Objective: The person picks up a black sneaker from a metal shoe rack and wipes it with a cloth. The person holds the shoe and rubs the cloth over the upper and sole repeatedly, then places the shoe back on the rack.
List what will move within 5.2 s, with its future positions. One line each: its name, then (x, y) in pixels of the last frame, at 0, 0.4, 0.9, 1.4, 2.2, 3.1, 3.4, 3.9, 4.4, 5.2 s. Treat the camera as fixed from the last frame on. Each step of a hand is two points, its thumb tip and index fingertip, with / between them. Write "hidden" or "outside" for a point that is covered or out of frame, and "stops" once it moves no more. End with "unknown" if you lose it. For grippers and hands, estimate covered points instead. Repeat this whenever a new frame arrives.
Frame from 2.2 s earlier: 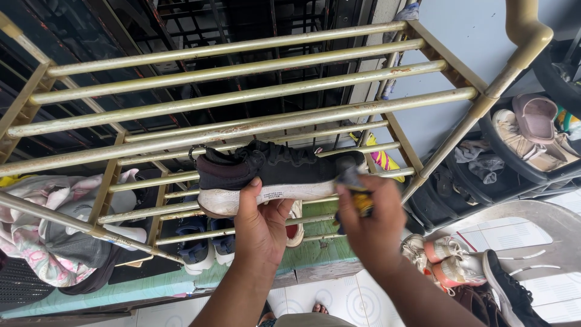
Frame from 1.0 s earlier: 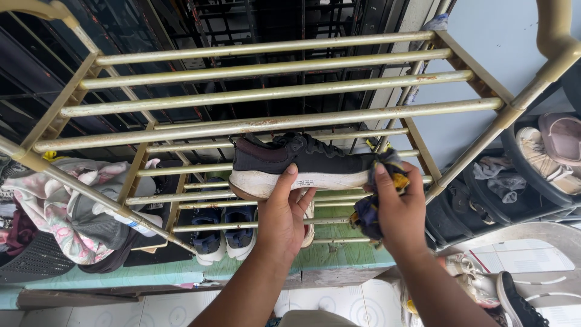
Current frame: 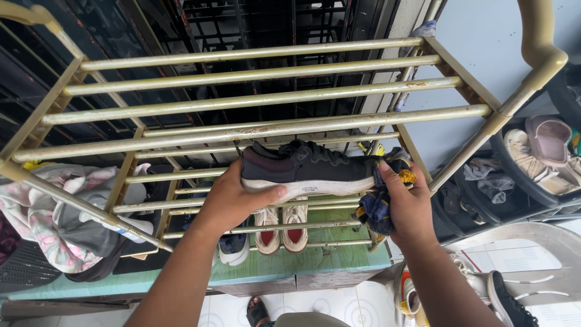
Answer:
black sneaker with white sole: (310, 170) (313, 170) (314, 168) (313, 167) (317, 166) (326, 171) (328, 177) (326, 177) (330, 181) (328, 181)
blue and yellow cloth: (383, 193) (392, 180) (392, 178) (361, 188) (388, 167) (330, 194) (373, 173) (364, 184) (409, 176) (397, 185)
left hand: (283, 191)/(258, 163) (282, 184)/(266, 163) (283, 183)/(265, 161) (281, 180)/(263, 158) (289, 189)/(276, 169) (297, 199)/(284, 172) (300, 202)/(285, 173) stops
right hand: (385, 167)/(385, 162) (380, 169)/(396, 163) (379, 172)/(396, 171) (348, 186)/(363, 179) (377, 162)/(393, 154) (327, 193)/(340, 187) (361, 175)/(374, 166) (355, 186)/(369, 176) (394, 175)/(409, 169) (389, 180)/(405, 173)

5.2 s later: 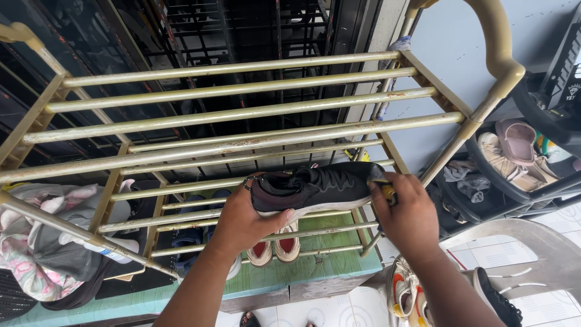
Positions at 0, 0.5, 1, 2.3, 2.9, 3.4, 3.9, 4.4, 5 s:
black sneaker with white sole: (318, 188) (317, 186) (313, 185) (309, 182) (307, 183) (298, 174) (294, 174) (296, 169) (316, 204)
blue and yellow cloth: (383, 188) (371, 195) (339, 202) (337, 202) (322, 206) (284, 206) (277, 214) (329, 190) (370, 200)
left hand: (291, 214)/(277, 182) (289, 211)/(273, 182) (289, 224)/(278, 185) (281, 225)/(273, 186) (279, 235)/(270, 170) (287, 229)/(270, 173) (279, 230)/(264, 167) (288, 233)/(281, 181) (253, 165)/(292, 182)
right hand: (375, 185)/(389, 176) (360, 198)/(373, 186) (329, 205)/(342, 193) (322, 196)/(340, 193) (309, 200)/(328, 195) (277, 208)/(285, 192) (268, 219)/(276, 201) (297, 197)/(332, 183) (364, 233)/(377, 197)

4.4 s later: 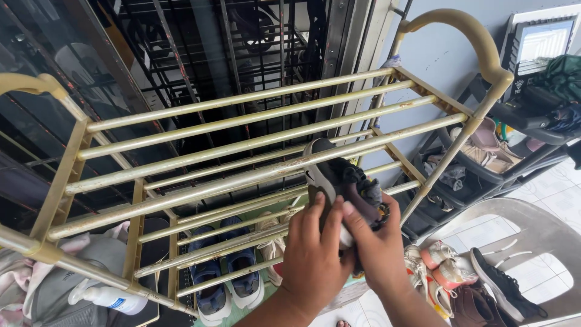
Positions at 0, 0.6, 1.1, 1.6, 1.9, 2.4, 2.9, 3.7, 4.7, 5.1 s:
black sneaker with white sole: (340, 186) (360, 216) (315, 199) (305, 207) (301, 203) (298, 204) (297, 204) (297, 203) (301, 202) (305, 202)
blue and yellow cloth: (372, 200) (406, 203) (407, 215) (398, 212) (359, 222) (354, 217) (349, 212) (375, 191) (385, 202) (364, 211)
left hand: (346, 248)/(340, 199) (301, 189)/(330, 200) (289, 207)/(299, 192) (286, 224)/(290, 196) (291, 220)/(287, 195) (285, 220)/(287, 200) (286, 222)/(289, 203) (288, 221)/(292, 204) (288, 220)/(290, 201) (273, 213)/(289, 197)
right hand: (345, 212)/(370, 193) (411, 234)/(409, 200) (397, 214)/(409, 207) (387, 216)/(402, 205) (352, 228)/(366, 213) (353, 223)/(363, 208) (346, 222)/(353, 204) (365, 194)/(379, 185) (375, 196)/(385, 195) (354, 216)/(367, 206)

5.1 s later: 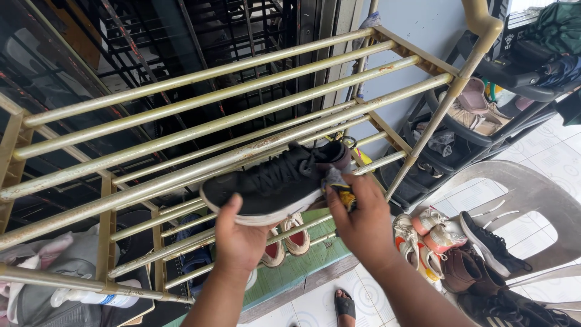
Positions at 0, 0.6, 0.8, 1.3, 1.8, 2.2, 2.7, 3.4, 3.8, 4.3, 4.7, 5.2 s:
black sneaker with white sole: (278, 183) (296, 178) (297, 179) (298, 177) (301, 177) (302, 176) (304, 177) (301, 175) (303, 174) stops
blue and yellow cloth: (340, 187) (321, 183) (335, 176) (311, 195) (322, 186) (331, 177) (330, 179) (332, 180) (333, 174) (334, 176) (334, 177) (327, 189)
left hand: (243, 196)/(260, 179) (253, 196)/(249, 178) (256, 200)/(249, 182) (254, 194)/(254, 186) (257, 195)/(256, 186) stops
right hand: (329, 193)/(343, 182) (315, 204)/(314, 185) (327, 190)/(335, 167) (314, 207)/(318, 188) (321, 196)/(324, 181) (329, 186)/(332, 174) (328, 191)/(330, 177) (331, 202)/(331, 181) (339, 194)/(332, 171) (337, 194)/(331, 173) (336, 197)/(329, 176) (328, 214)/(323, 191)

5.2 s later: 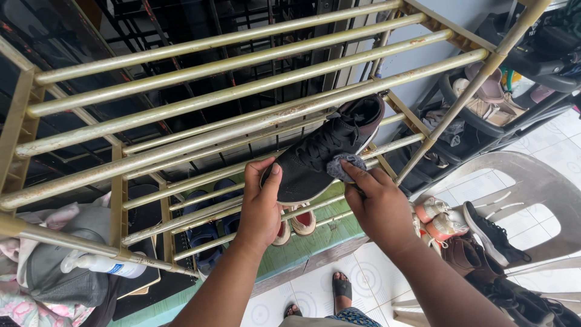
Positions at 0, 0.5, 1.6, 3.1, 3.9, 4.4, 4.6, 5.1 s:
blue and yellow cloth: (345, 167) (309, 185) (318, 176) (350, 161) (338, 171) (326, 180) (322, 185) (343, 184)
left hand: (276, 169)/(276, 161) (260, 165)/(272, 156) (261, 165)/(277, 152) (266, 166)/(278, 156) (265, 166)/(276, 156) (266, 168)/(273, 157) (282, 175)/(278, 153) (297, 183)/(291, 157)
right hand: (344, 192)/(341, 168) (315, 209)/(308, 183) (327, 193)/(319, 171) (353, 180)/(348, 155) (344, 193)/(337, 168) (334, 205)/(324, 179) (330, 211)/(322, 179) (329, 193)/(343, 162)

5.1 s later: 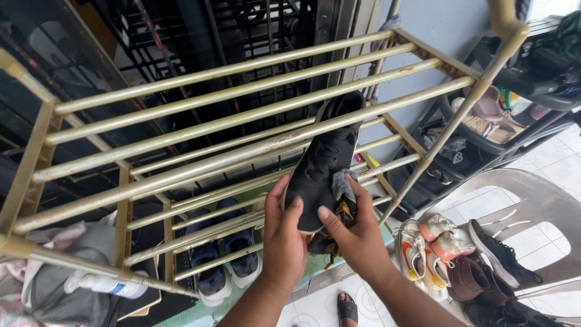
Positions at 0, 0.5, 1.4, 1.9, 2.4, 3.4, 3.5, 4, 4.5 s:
black sneaker with white sole: (322, 163) (347, 193) (326, 183) (326, 178) stops
blue and yellow cloth: (341, 202) (391, 190) (375, 192) (378, 182) (386, 176) (368, 188) (365, 182) (369, 195) (390, 171)
left hand: (295, 201)/(290, 176) (322, 200)/(286, 145) (304, 201)/(277, 163) (301, 193)/(274, 166) (301, 194)/(277, 166) (300, 196)/(274, 168) (299, 197)/(274, 167) (299, 192)/(274, 168) (298, 191)/(274, 167)
right hand: (327, 211)/(341, 180) (389, 209)/(383, 184) (376, 217)/(375, 193) (381, 207)/(377, 181) (389, 195)/(387, 168) (366, 212)/(362, 180) (366, 202)/(361, 172) (371, 220)/(369, 190) (392, 190)/(390, 160)

